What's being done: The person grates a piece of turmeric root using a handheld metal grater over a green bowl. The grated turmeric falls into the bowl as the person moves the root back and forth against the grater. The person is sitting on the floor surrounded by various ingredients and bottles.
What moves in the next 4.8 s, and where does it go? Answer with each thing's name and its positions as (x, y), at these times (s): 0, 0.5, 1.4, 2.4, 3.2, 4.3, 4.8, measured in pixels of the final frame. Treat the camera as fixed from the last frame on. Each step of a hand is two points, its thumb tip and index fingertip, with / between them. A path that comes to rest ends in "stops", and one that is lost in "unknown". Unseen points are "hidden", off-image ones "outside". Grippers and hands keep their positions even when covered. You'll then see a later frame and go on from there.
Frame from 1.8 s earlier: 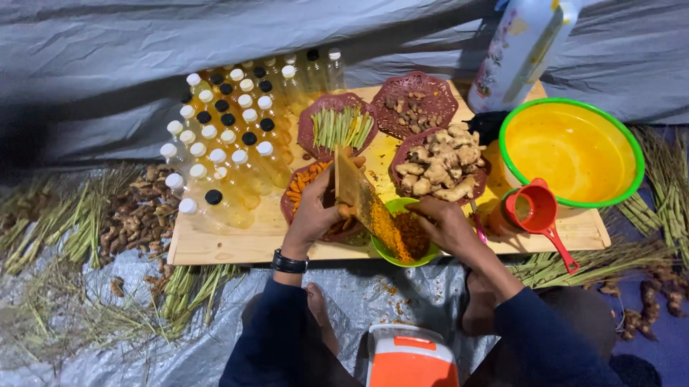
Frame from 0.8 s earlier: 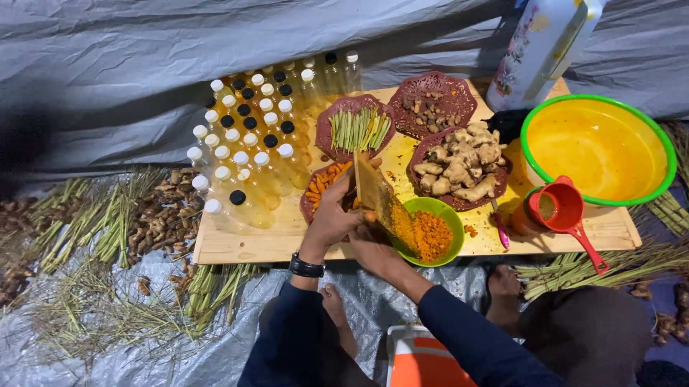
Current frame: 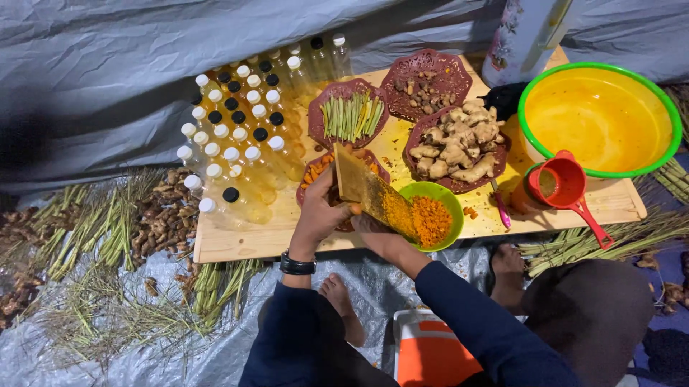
flat handheld grater: (372, 193) (380, 197) (389, 194) (391, 190) (392, 197) (388, 203) (387, 204)
piece of turmeric root: hidden hidden (426, 220) (420, 227) (428, 235) (431, 232) (432, 240)
left hand: (364, 209)/(360, 170) (371, 213)/(366, 172) (385, 211)/(377, 175) (385, 213)/(376, 160) (388, 220)/(375, 158) (384, 227)/(360, 159) (385, 230)/(359, 160)
right hand: (359, 200)/(350, 201) (351, 246)/(344, 233) (445, 214)/(435, 208) (431, 233)/(429, 224) (434, 237)/(431, 233) (441, 238)/(437, 226) (439, 250)/(436, 239)

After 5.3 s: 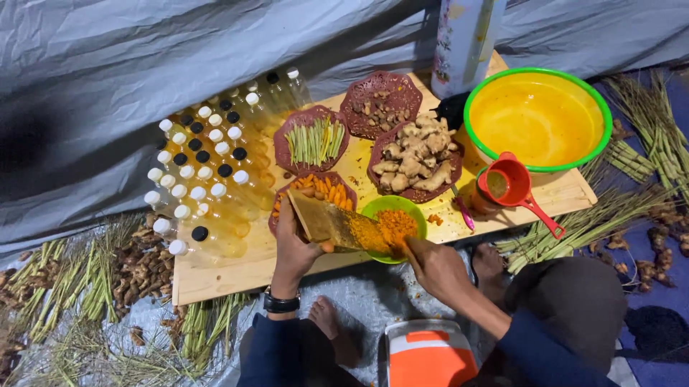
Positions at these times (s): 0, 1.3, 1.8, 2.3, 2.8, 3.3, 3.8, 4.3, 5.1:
piece of turmeric root: (401, 243) (384, 243) (390, 249) (398, 248) (385, 240) (378, 247) (386, 248) (382, 244) (388, 241)
right hand: (404, 252)/(401, 243) (394, 253)/(389, 239) (398, 259)/(394, 250) (400, 254)/(404, 253) (394, 251)/(390, 239) (387, 259)/(387, 257) (391, 262)/(388, 248) (388, 253)/(384, 238) (395, 245)/(391, 239)

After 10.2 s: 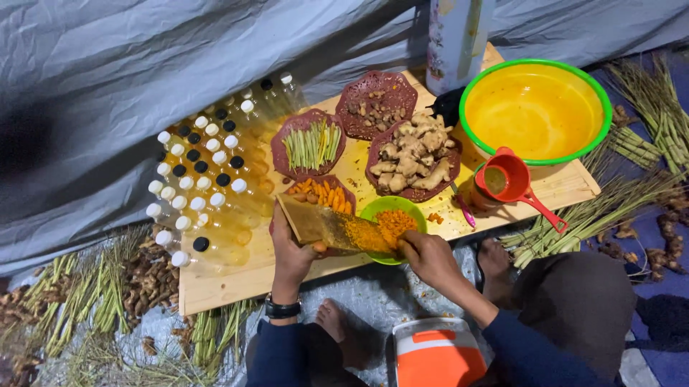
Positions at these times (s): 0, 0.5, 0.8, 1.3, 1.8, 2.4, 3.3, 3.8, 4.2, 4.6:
piece of turmeric root: (394, 243) (387, 234) (389, 247) (391, 243) (391, 238) (382, 241) (383, 236) (364, 238) (365, 237) (369, 230)
right hand: (399, 243)/(395, 241) (396, 238)/(394, 235) (392, 247)/(390, 244) (396, 242)/(395, 242) (396, 241)/(396, 246) (383, 245)/(378, 233) (397, 249)/(384, 232) (386, 251)/(369, 235) (388, 250)/(372, 236) (395, 252)/(377, 232)

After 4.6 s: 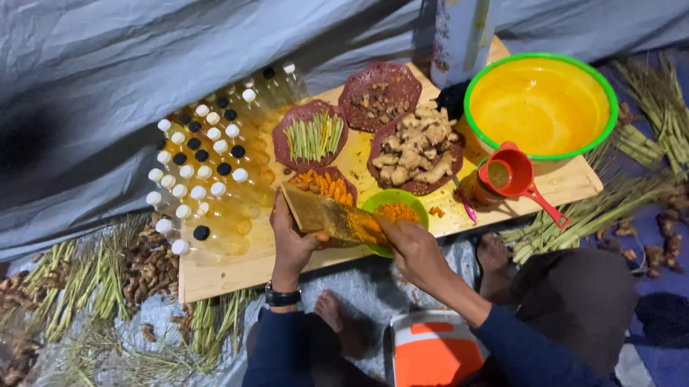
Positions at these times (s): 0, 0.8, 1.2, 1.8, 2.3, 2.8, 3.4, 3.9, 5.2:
piece of turmeric root: (371, 225) (375, 223) (375, 227) (369, 237) (381, 232) (391, 231) (379, 234) (396, 236) (389, 236)
right hand: (397, 247)/(379, 228) (398, 248)/(384, 230) (394, 246)/(379, 229) (391, 251)/(376, 235) (398, 253)/(382, 241) (398, 232)/(394, 227) (388, 241)/(379, 232) (402, 243)/(392, 232) (406, 249)/(391, 236)

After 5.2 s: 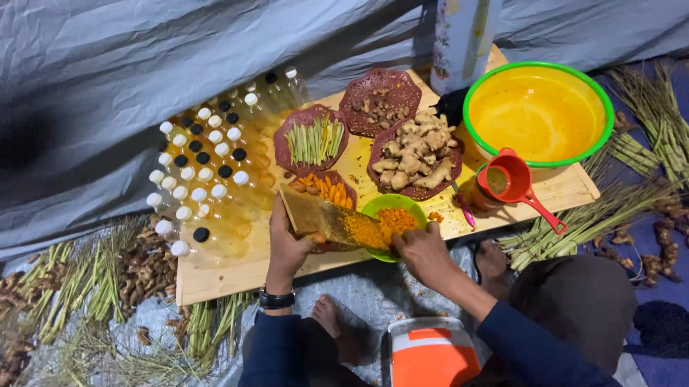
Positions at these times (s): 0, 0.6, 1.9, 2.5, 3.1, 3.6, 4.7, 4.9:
piece of turmeric root: (389, 235) (379, 226) (368, 226) (379, 230) (387, 230) (384, 231) (359, 228) (384, 234)
right hand: (406, 248)/(391, 235) (398, 243)/(387, 233) (393, 244)/(377, 226) (399, 250)/(382, 235) (408, 250)/(394, 234) (406, 245)/(389, 233) (392, 251)/(370, 229) (402, 249)/(384, 235)

